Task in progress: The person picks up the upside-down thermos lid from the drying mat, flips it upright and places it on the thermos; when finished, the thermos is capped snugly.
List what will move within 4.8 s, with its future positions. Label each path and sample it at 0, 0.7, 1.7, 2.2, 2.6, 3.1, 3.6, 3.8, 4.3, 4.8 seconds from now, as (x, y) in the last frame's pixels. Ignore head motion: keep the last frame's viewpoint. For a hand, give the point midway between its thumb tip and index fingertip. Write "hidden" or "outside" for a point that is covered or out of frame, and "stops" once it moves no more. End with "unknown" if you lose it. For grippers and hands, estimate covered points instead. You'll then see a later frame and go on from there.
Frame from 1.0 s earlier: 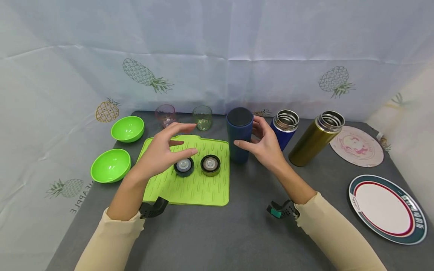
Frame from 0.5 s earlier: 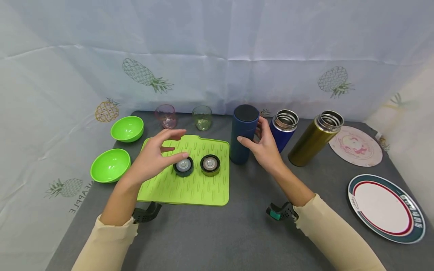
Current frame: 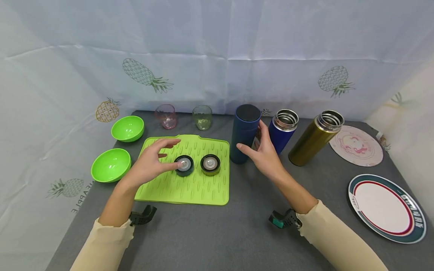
blue and black thermos lid: (184, 165) (184, 165) (184, 162) (194, 155) (207, 151) (214, 153) (216, 154) (216, 154) stops
left hand: (179, 152) (182, 162) (184, 162) (196, 157) (209, 152) (216, 155) (218, 157) (219, 157) (220, 157) (216, 151)
right hand: (249, 129) (254, 152) (233, 160) (226, 154) (224, 150) (224, 153) (225, 154) (226, 156) stops

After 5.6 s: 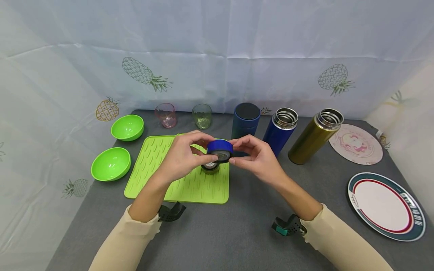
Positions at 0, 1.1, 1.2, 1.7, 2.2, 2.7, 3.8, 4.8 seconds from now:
left hand: (216, 151) (221, 153) (222, 154) (221, 155) (222, 158) (223, 161) (218, 157) (214, 157)
right hand: (233, 156) (230, 154) (231, 154) (232, 157) (233, 158) (233, 158) (277, 142) (288, 124)

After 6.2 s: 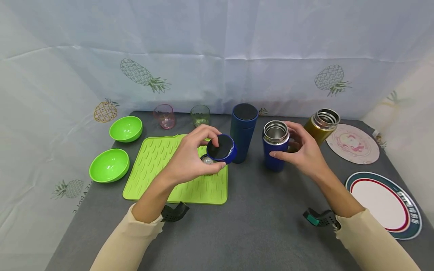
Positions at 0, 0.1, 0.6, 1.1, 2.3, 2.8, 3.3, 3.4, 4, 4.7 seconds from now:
blue and black thermos lid: (221, 149) (223, 149) (231, 148) (245, 147) (259, 148) stops
glossy blue thermos: (275, 148) (275, 150) (273, 152) (271, 153) (273, 155) stops
left hand: (219, 157) (220, 157) (229, 157) (247, 155) (260, 157) (257, 160) (267, 151) (268, 150) (266, 155) (265, 154)
right hand: (278, 138) (276, 141) (274, 146) (269, 150) stops

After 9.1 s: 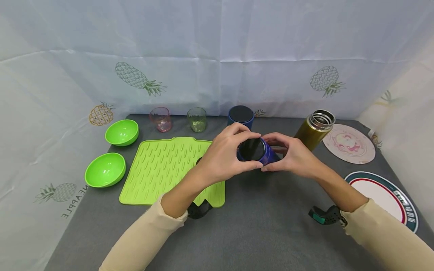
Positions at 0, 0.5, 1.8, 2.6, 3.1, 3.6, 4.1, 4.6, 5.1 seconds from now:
left hand: (261, 152) (261, 154) (262, 153) (258, 161) (257, 155) (261, 153) (258, 159) (257, 162) (255, 164)

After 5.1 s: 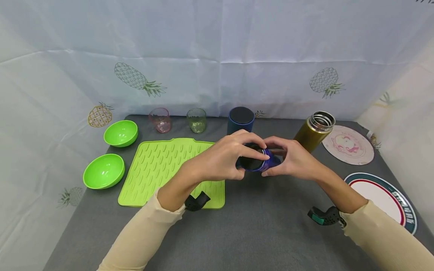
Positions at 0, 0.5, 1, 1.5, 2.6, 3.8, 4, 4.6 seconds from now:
blue and black thermos lid: (252, 157) (252, 156) (252, 157) (252, 157) (257, 152) (275, 122) stops
glossy blue thermos: (271, 161) (269, 159) (270, 160) (270, 160) (272, 159) (267, 143) stops
left hand: (256, 165) (263, 160) (261, 163) (259, 168) (263, 161) (211, 156) (205, 155) (195, 158)
right hand: (262, 160) (261, 159) (261, 159) (261, 160) (265, 156) (274, 133) stops

